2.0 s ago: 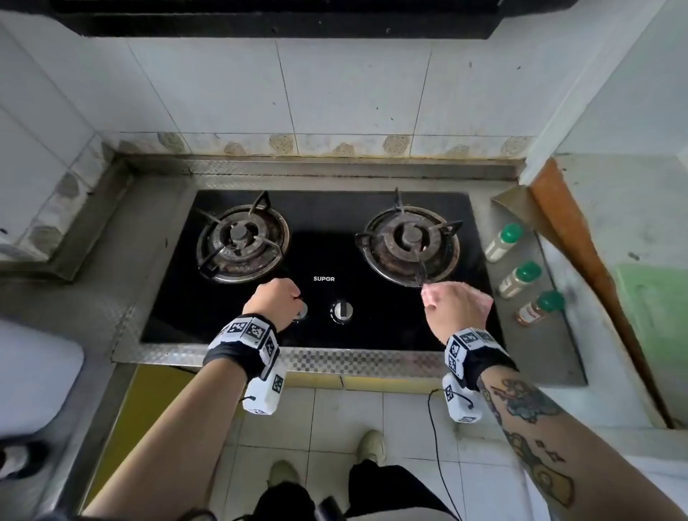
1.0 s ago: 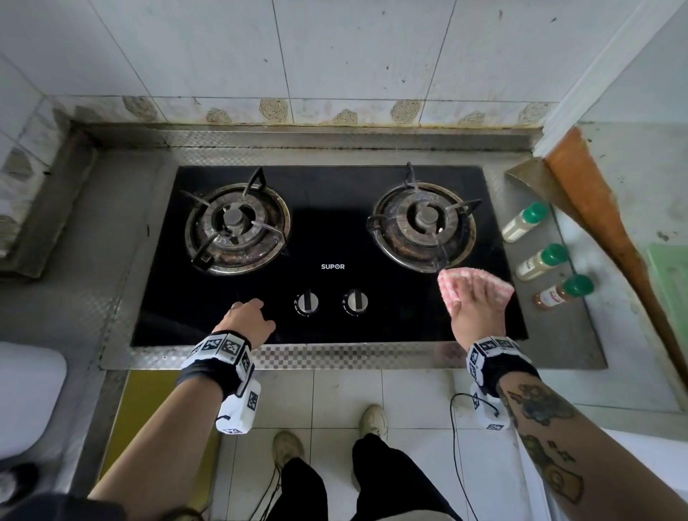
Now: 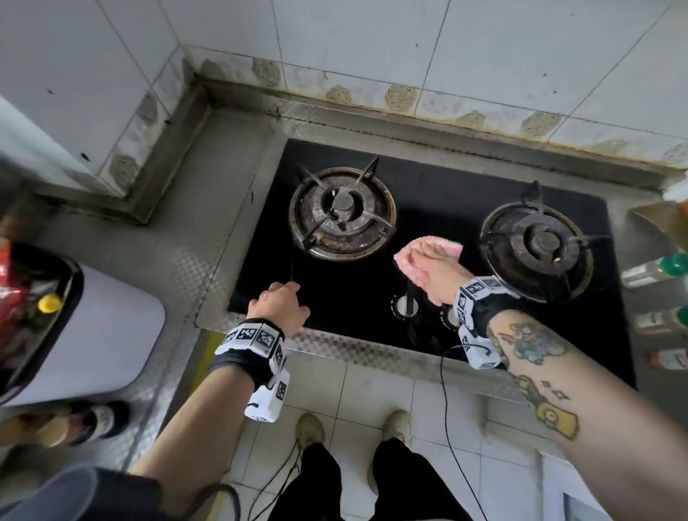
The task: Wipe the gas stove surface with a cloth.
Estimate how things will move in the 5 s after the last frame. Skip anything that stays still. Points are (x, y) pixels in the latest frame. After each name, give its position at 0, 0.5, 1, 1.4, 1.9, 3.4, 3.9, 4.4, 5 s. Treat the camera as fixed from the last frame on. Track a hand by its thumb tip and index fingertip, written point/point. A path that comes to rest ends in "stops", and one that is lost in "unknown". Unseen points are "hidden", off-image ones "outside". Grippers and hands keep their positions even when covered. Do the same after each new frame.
pink checkered cloth: (427, 256) (378, 263) (280, 269) (266, 288) (259, 247) (453, 267) (519, 318) (598, 341) (443, 342)
left hand: (304, 309)/(296, 285) (286, 301)/(280, 280) (245, 309)/(246, 294) (236, 310)/(235, 292) (229, 312)/(229, 293) (365, 306)/(353, 283) (412, 317)/(399, 293) (399, 324)/(387, 298) (359, 321)/(349, 298)
right hand: (414, 285)/(413, 288) (368, 284)/(365, 265) (277, 297)/(268, 270) (252, 318)/(237, 291) (258, 271)/(246, 244) (432, 284)/(430, 277) (514, 339)/(509, 310) (552, 360)/(583, 334) (408, 367)/(434, 327)

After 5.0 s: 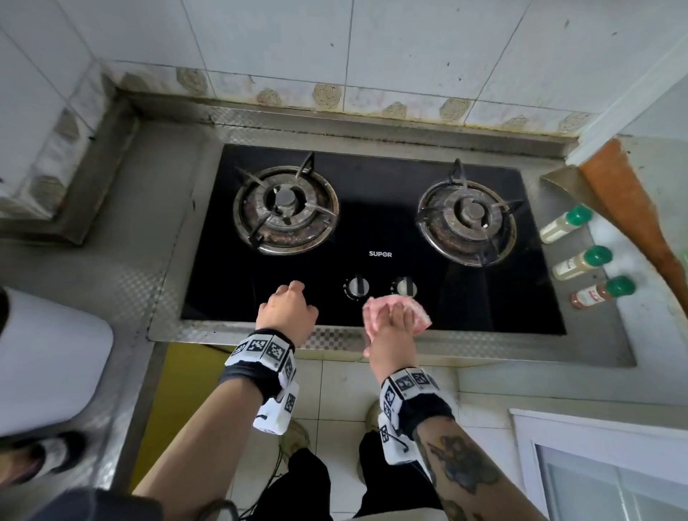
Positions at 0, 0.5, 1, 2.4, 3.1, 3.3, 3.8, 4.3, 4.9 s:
pink checkered cloth: (396, 315) (265, 289) (202, 253) (510, 274) (517, 281) (520, 276) (519, 265) (516, 277) (512, 287)
left hand: (312, 305)/(301, 286) (230, 297)/(225, 291) (167, 313)/(171, 297) (387, 276)/(378, 258) (407, 282)/(399, 264) (414, 284)/(407, 267) (414, 271)/(405, 255) (414, 275)/(405, 258) (389, 273)/(383, 256)
right hand: (367, 344)/(385, 302) (249, 327)/(242, 293) (200, 286)/(192, 251) (502, 296)/(500, 264) (501, 315)/(516, 270) (503, 309)/(520, 265) (493, 288)/(512, 251) (502, 302)/(513, 266) (497, 325)/(504, 281)

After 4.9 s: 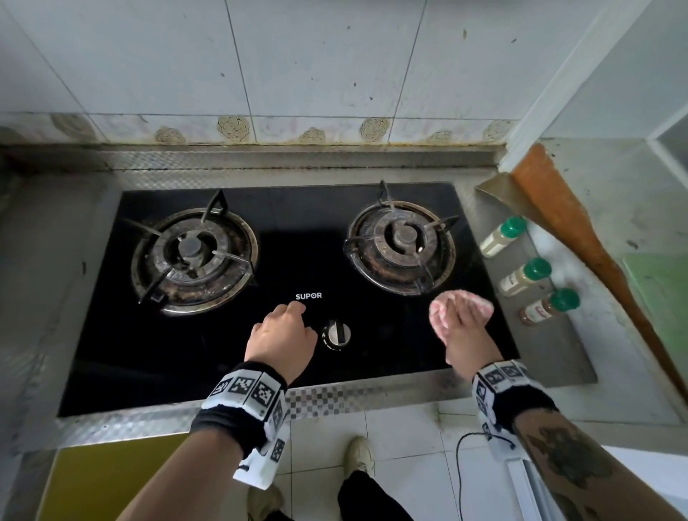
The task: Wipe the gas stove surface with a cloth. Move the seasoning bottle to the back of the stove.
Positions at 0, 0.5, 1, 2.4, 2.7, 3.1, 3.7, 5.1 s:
pink checkered cloth: (460, 310) (431, 335) (363, 301) (475, 320) stops
green-capped bottle of red seasoning: (548, 307) (548, 307) (548, 307) (553, 302) (552, 305) (635, 234) (585, 128) (598, 125)
green-capped bottle of beige seasoning: (523, 277) (523, 277) (523, 277) (523, 277) (523, 277) (523, 277) (523, 277) (585, 205)
left hand: (307, 325)/(303, 304) (285, 330)/(284, 308) (271, 331)/(269, 310) (419, 314)/(405, 292) (444, 314)/(434, 297) (445, 320)/(436, 302) (429, 320)/(422, 304) (424, 311)/(417, 304)
right hand: (450, 355)/(451, 304) (419, 369)/(424, 317) (354, 326)/(352, 294) (539, 311)/(569, 288) (547, 308)/(565, 286) (633, 224)/(665, 214) (586, 121)/(610, 106) (583, 200)/(605, 190)

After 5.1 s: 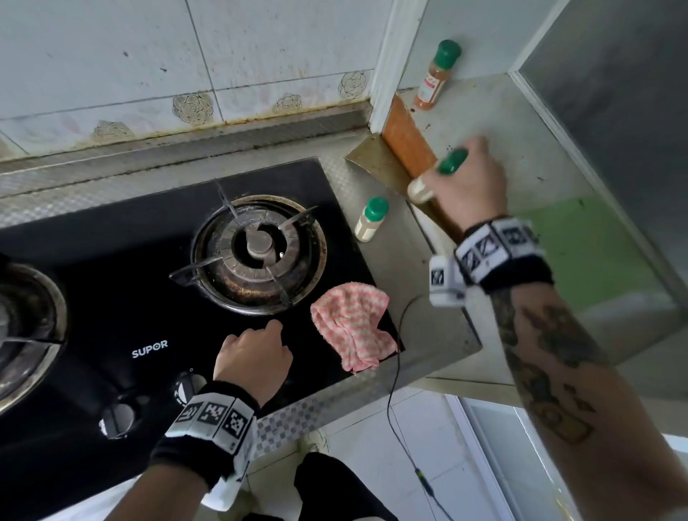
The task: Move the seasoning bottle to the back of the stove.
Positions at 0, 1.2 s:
green-capped bottle of beige seasoning: (435, 177) (450, 97)
right hand: (431, 173)/(452, 158) (354, 229)/(367, 206)

